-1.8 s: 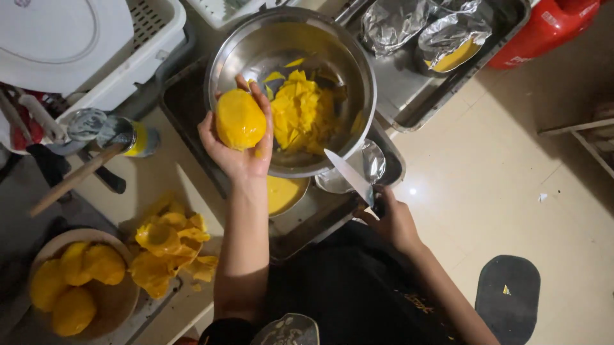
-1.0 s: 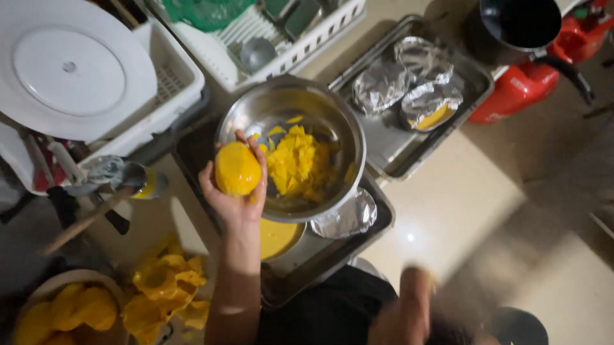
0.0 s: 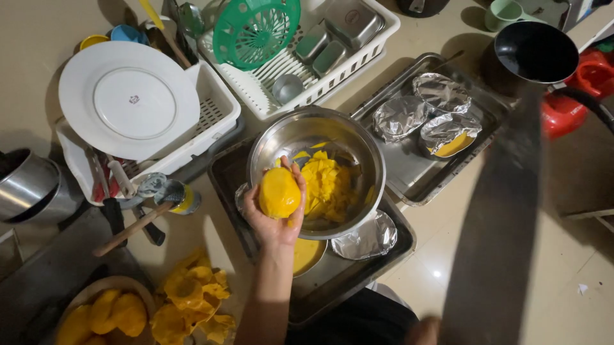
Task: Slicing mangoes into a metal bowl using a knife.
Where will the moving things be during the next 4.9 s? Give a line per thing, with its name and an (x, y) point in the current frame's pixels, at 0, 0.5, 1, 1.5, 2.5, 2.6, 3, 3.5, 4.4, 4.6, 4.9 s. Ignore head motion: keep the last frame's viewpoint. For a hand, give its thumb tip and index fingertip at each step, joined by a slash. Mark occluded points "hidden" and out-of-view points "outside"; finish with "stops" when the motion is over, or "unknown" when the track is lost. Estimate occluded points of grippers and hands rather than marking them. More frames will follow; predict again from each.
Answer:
kitchen knife with black handle: (494, 240) (342, 198) (313, 210) (309, 206) (309, 210) (308, 210) (310, 209) (314, 206) (317, 200) (315, 197) (315, 194)
peeled mango: (279, 193) (296, 186) (300, 181) (301, 181) (302, 185) (304, 185) (305, 187) stops
left hand: (256, 184)/(267, 169) (276, 176)/(289, 162) (278, 172)/(290, 158) (280, 172)/(291, 158) (279, 179)/(296, 162) (280, 179)/(296, 164) (279, 180)/(295, 164) (279, 178)/(312, 155) (278, 180)/(309, 158) (276, 179)/(300, 162) (279, 180)/(299, 167)
right hand: (436, 307)/(403, 275) (349, 221)/(353, 185) (340, 231)/(328, 210) (338, 225)/(328, 205) (338, 230)/(327, 208) (337, 230)/(325, 208) (338, 229)/(328, 207) (339, 222)/(330, 203) (342, 221)/(331, 201) (340, 219)/(329, 197) (339, 216)/(327, 195)

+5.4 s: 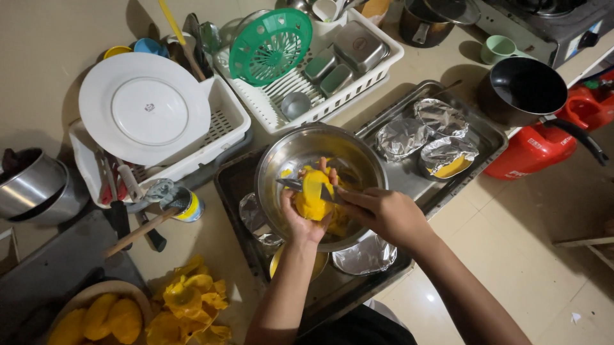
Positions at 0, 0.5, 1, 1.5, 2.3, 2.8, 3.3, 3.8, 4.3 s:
kitchen knife with black handle: (327, 193) (328, 187) (333, 179) (323, 210) (325, 203) (324, 202) (322, 203) (316, 204) (316, 202)
peeled mango: (314, 196) (312, 196) (313, 195) (309, 182) stops
left hand: (291, 183)/(308, 170) (289, 184)/(310, 166) (290, 184)/(317, 160) (287, 173)/(299, 160) (288, 169)/(305, 153) (288, 168)/(298, 160) stops
right hand: (348, 213)/(339, 191) (350, 212)/(339, 188) (355, 203)/(349, 180) (353, 230)/(341, 210) (357, 224)/(345, 201) (355, 225)/(344, 203) (349, 222)/(338, 203) stops

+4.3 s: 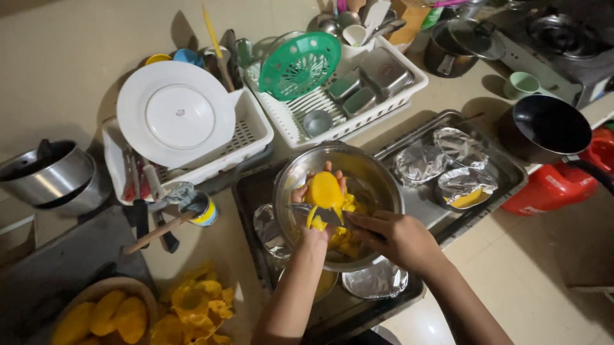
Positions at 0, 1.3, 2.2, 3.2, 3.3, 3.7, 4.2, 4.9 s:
kitchen knife with black handle: (331, 216) (337, 211) (339, 210) (344, 202) (344, 201) (355, 189) (338, 217) (339, 217)
peeled mango: (324, 192) (331, 193) (328, 198) (329, 203) (328, 203) (331, 204) (326, 193) (327, 192)
left hand: (305, 183)/(314, 174) (309, 185)/(324, 173) (302, 187)/(318, 174) (306, 191)/(326, 176) (306, 191)/(331, 171) (309, 193)/(330, 173) (308, 184)/(318, 177) (308, 185)/(318, 174)
right hand: (360, 237)/(349, 217) (360, 231)/(352, 212) (360, 231)/(354, 210) (362, 226)/(355, 202) (362, 224)/(355, 202) (375, 215)/(364, 190) (364, 239)/(351, 217) (364, 240)/(356, 219)

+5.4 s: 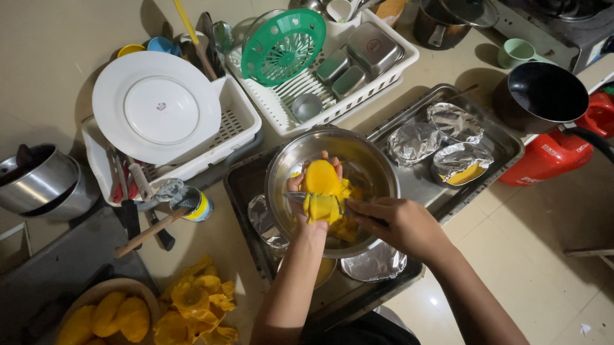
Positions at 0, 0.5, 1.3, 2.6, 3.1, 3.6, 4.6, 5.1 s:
kitchen knife with black handle: (334, 203) (336, 200) (337, 196) (339, 194) (343, 192) (346, 187) (365, 174) (386, 194)
peeled mango: (320, 179) (324, 181) (324, 187) (325, 192) (324, 193) (326, 195) (327, 201) (332, 201)
left hand: (301, 172)/(310, 163) (302, 175)/(315, 161) (306, 176)/(328, 159) (299, 175)/(318, 167) (295, 175)/(320, 166) (304, 178)/(322, 169) (308, 185)/(323, 178) (326, 184)/(319, 178)
right hand: (361, 225)/(350, 205) (360, 221)/(352, 202) (361, 219)/(350, 197) (362, 218)/(354, 196) (364, 212)/(353, 191) (366, 208)/(360, 188) (377, 196)/(377, 167) (394, 209)/(393, 195)

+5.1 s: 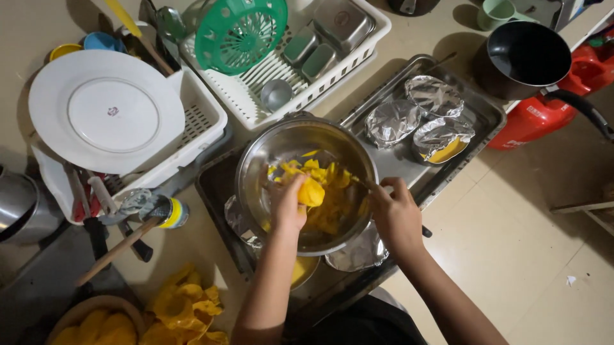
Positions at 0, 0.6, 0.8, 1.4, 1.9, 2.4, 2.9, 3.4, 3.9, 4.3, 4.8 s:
kitchen knife with black handle: (363, 183) (354, 176) (336, 170) (371, 178) (397, 195) (433, 201) (442, 218) (432, 216) (373, 200) (333, 201) (334, 200)
peeled mango: (310, 193) (318, 197) (311, 201) (256, 218) (211, 185) (279, 195) (285, 201) stops
small mango slice: hidden hidden hidden hidden hidden hidden hidden hidden (308, 182) (315, 176) (322, 179)
left hand: (302, 176)/(295, 169) (296, 180)/(290, 166) (307, 188)/(279, 168) (360, 198)/(347, 183) (304, 180)/(289, 159) (319, 218)/(315, 185) (299, 168)/(303, 147) (300, 170)/(297, 159) (296, 153)/(308, 150) (296, 165)/(314, 149) (308, 169)/(326, 158)
right hand: (371, 198)/(370, 183) (324, 209)/(343, 184) (306, 194)/(331, 183) (374, 191)/(356, 208) (378, 208)/(373, 200) (413, 214)/(404, 202) (438, 227)/(413, 229) (426, 227)/(404, 230) (376, 227)/(375, 212) (338, 224)/(348, 222) (339, 223)/(350, 222)

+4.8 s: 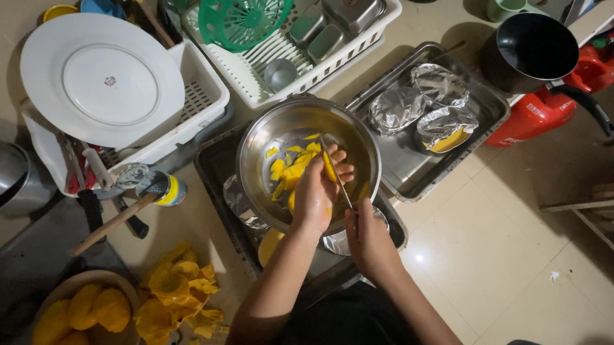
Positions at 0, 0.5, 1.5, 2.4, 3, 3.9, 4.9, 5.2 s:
kitchen knife with black handle: (342, 190) (344, 193) (343, 196) (411, 198) (415, 207) (419, 213) (326, 199) (319, 198)
peeled mango: (294, 201) (294, 201) hidden (306, 189) (314, 188) (320, 168) (302, 183) (279, 186)
left hand: (317, 156)/(335, 146) (324, 160)/(338, 151) (323, 166)/(330, 157) (308, 206)/(294, 184) (324, 212)/(298, 175) (273, 161)/(294, 140) (281, 150)/(303, 141) (278, 149)/(300, 138)
right hand: (347, 214)/(357, 213) (345, 214)/(359, 214) (352, 204)/(346, 213) (420, 210)/(404, 217) (425, 219)/(409, 228) (430, 224)/(414, 234) (359, 225)/(347, 202) (353, 222)/(341, 200)

